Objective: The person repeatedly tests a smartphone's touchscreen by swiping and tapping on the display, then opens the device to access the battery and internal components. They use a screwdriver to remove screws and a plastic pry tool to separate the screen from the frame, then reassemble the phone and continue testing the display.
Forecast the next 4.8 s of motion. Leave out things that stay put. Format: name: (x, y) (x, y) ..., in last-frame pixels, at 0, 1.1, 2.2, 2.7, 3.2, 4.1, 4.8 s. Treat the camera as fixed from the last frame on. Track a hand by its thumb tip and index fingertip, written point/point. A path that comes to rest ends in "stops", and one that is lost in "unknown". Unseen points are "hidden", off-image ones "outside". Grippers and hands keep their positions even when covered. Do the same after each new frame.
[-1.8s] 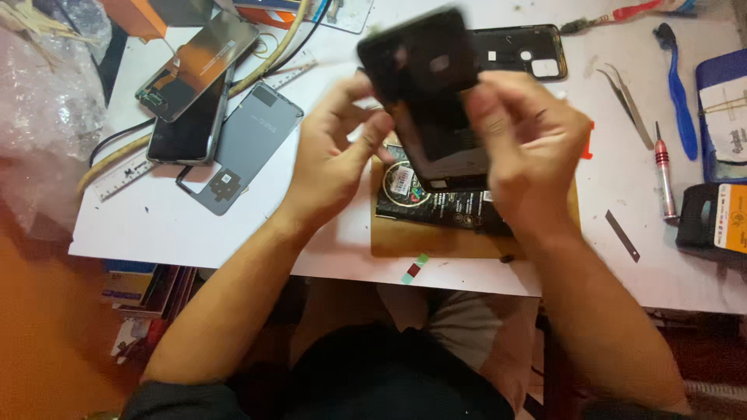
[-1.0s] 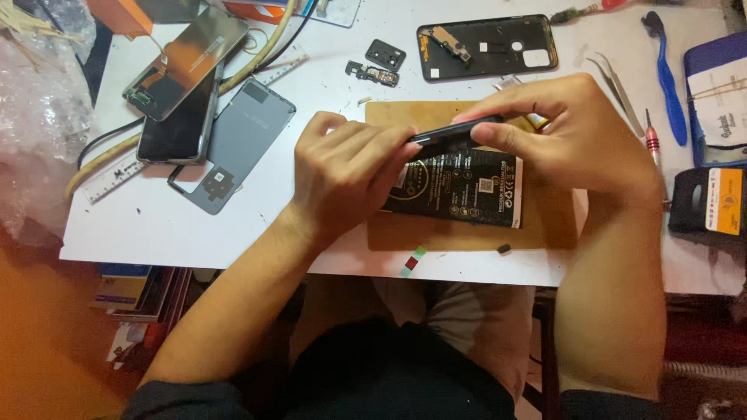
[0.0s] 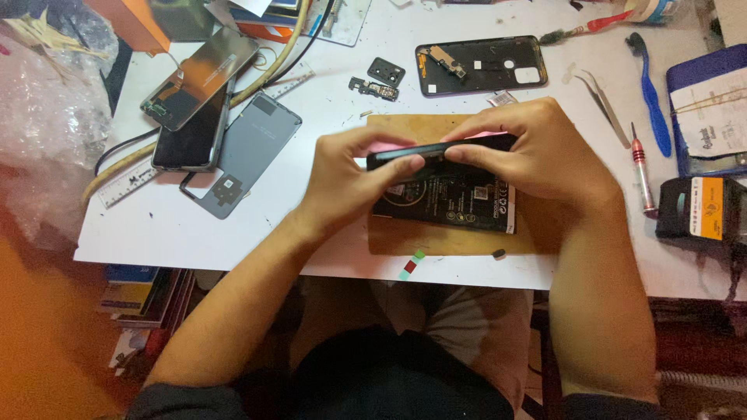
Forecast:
black smartphone without back cover: (441, 149) (404, 146) (445, 157) (474, 137) (438, 120) (441, 138) (363, 128)
left hand: (421, 168)/(415, 153) (368, 127)/(369, 117) (426, 178)/(413, 157) (434, 168)/(428, 150) (395, 129)/(382, 112) (331, 116)/(352, 117) (295, 95)/(393, 81)
right hand: (450, 161)/(444, 149) (414, 154)/(409, 141) (477, 162)/(463, 148) (498, 127)/(498, 109) (517, 111)/(495, 98) (462, 145)/(466, 130) (362, 254)/(362, 175)

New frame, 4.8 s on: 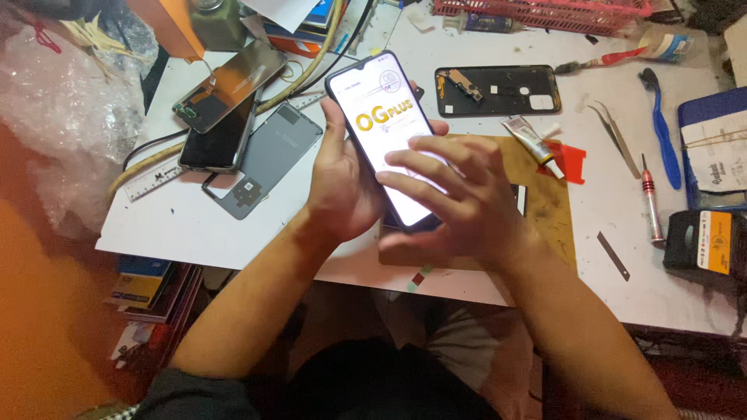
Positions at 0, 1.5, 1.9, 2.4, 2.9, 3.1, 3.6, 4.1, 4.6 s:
black smartphone without back cover: (385, 140) (451, 163) (455, 166) (474, 137) (369, 124) (373, 135) (377, 147) stops
left hand: (325, 105)/(417, 98) (459, 195)/(469, 152) (462, 197)/(468, 146) (378, 170)/(456, 153) (358, 116)/(368, 91) (372, 122)/(374, 113) (387, 141)/(392, 131) (400, 150)/(399, 132) (401, 152)/(400, 139)
right hand: (377, 258)/(382, 183) (464, 147)/(468, 101) (469, 148)/(469, 99) (518, 104)/(526, 106) (430, 171)/(431, 176) (450, 184)/(422, 167) (428, 186)/(424, 185) (429, 182)/(428, 190) (429, 184)/(427, 194)

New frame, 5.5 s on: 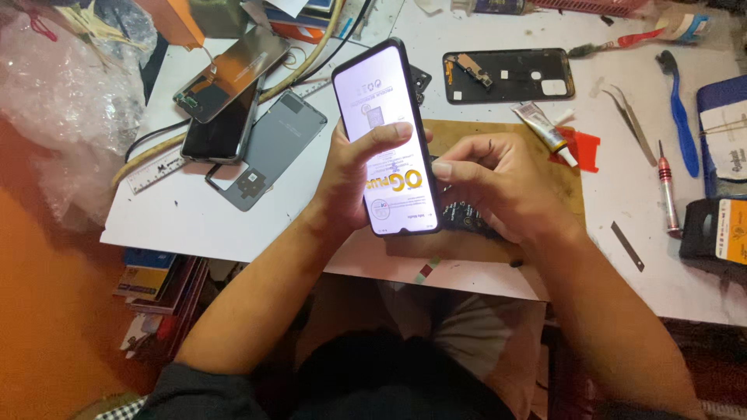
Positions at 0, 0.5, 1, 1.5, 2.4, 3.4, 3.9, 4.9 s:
black smartphone without back cover: (385, 139) (393, 144) (396, 146) (395, 144) (427, 134) (467, 138) (470, 143) (497, 87)
left hand: (409, 138)/(397, 109) (419, 143)/(403, 113) (414, 140)/(403, 119) (421, 141)/(405, 115) (427, 130)/(435, 112) (445, 119)/(464, 93) (457, 121)/(474, 103) (456, 135)/(454, 106)
right hand: (437, 173)/(437, 178) (441, 159)/(438, 165) (438, 164)/(433, 166) (438, 160)/(435, 164) (472, 120)/(470, 95) (512, 118)/(515, 97) (515, 115)/(512, 105) (586, 79)/(603, 55)

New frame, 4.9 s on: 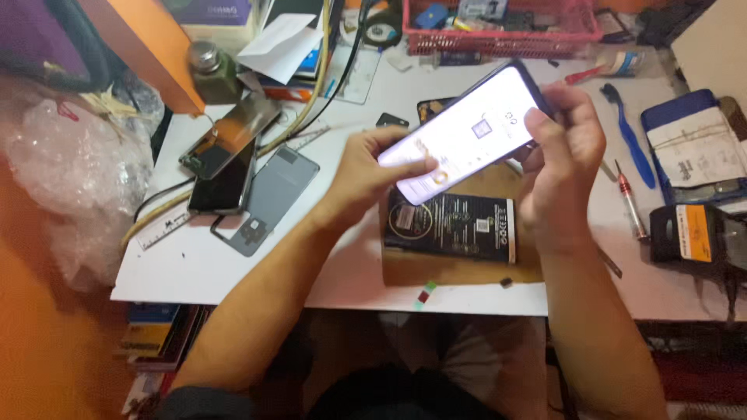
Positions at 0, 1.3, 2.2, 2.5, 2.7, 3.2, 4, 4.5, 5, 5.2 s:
black smartphone without back cover: (465, 132) (403, 165) (417, 161) (412, 165) (410, 158) (391, 152) (400, 154) (410, 160) (431, 169) (433, 174)
left hand: (435, 174)/(431, 149) (410, 141)/(407, 111) (409, 136)/(411, 102) (407, 133)/(407, 118) (404, 128)/(400, 115) (349, 105)/(360, 99) (357, 107)/(365, 102) (402, 140)/(408, 108) (401, 153)/(394, 136) (416, 166)/(413, 147)
right hand: (535, 121)/(545, 102) (430, 173)/(436, 179) (434, 170)/(435, 163) (423, 169)/(428, 162) (421, 167)/(427, 162) (409, 207)/(416, 168) (425, 183)/(422, 164) (426, 178)/(434, 145) (440, 189)/(466, 161) (460, 193)/(470, 168)

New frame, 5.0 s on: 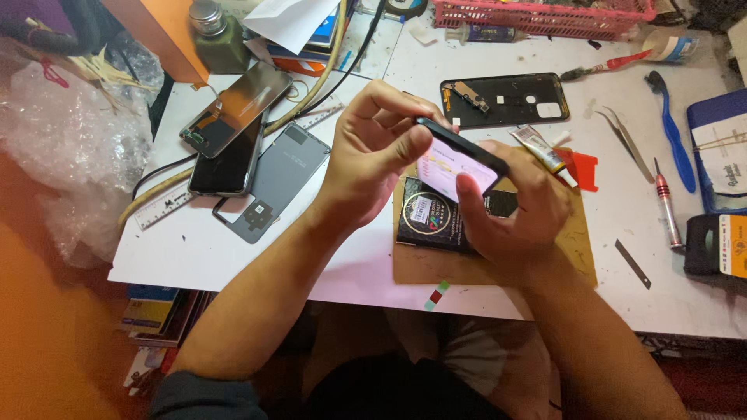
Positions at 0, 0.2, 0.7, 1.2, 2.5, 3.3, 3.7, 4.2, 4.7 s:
black smartphone without back cover: (458, 163) (460, 169) (462, 167) (502, 165) (458, 141) (455, 135) (446, 149) (452, 148) (460, 140)
left hand: (427, 144)/(418, 123) (443, 160)/(440, 137) (435, 146)/(442, 133) (473, 168)/(471, 121) (428, 124)/(433, 107) (401, 96)/(400, 87) (423, 116)/(427, 106) (414, 105)/(425, 98) (415, 106)/(417, 67)
right hand: (464, 184)/(498, 155) (489, 192)/(502, 164) (496, 181)/(504, 162) (548, 169)/(561, 149) (504, 165)/(510, 146) (483, 156)/(492, 142) (458, 154)/(463, 141) (461, 154)/(470, 150) (486, 148)/(486, 132)

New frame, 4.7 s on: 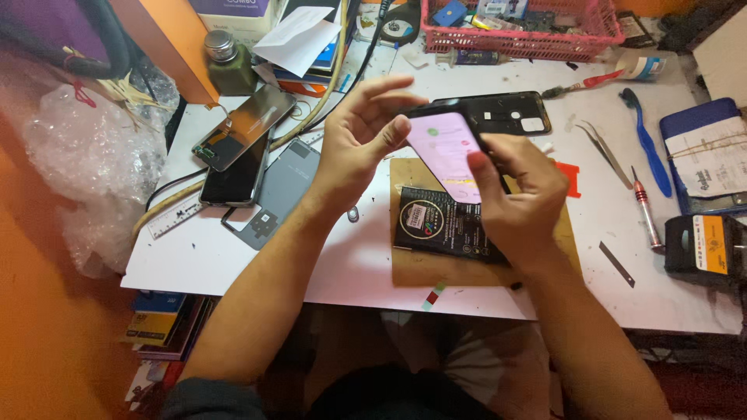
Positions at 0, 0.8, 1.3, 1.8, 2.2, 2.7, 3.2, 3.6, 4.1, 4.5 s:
black smartphone without back cover: (453, 152) (471, 147) (483, 192) (475, 217) (472, 221) stops
left hand: (412, 121)/(413, 88) (443, 208)/(441, 189) (429, 197)/(440, 188) (423, 233)/(457, 184) (433, 260)/(457, 197) (412, 259)/(425, 199) (411, 173)/(413, 168) (387, 151)/(395, 142) (414, 150)/(411, 146) (408, 156)/(410, 149)
right hand: (475, 157)/(475, 143) (489, 152)/(504, 139) (531, 223)/(533, 207) (498, 263)/(510, 227) (492, 270)/(502, 217) (498, 246)/(501, 205) (512, 118)/(506, 113) (526, 171)/(525, 162) (622, 126)/(611, 126) (698, 85)/(700, 86)

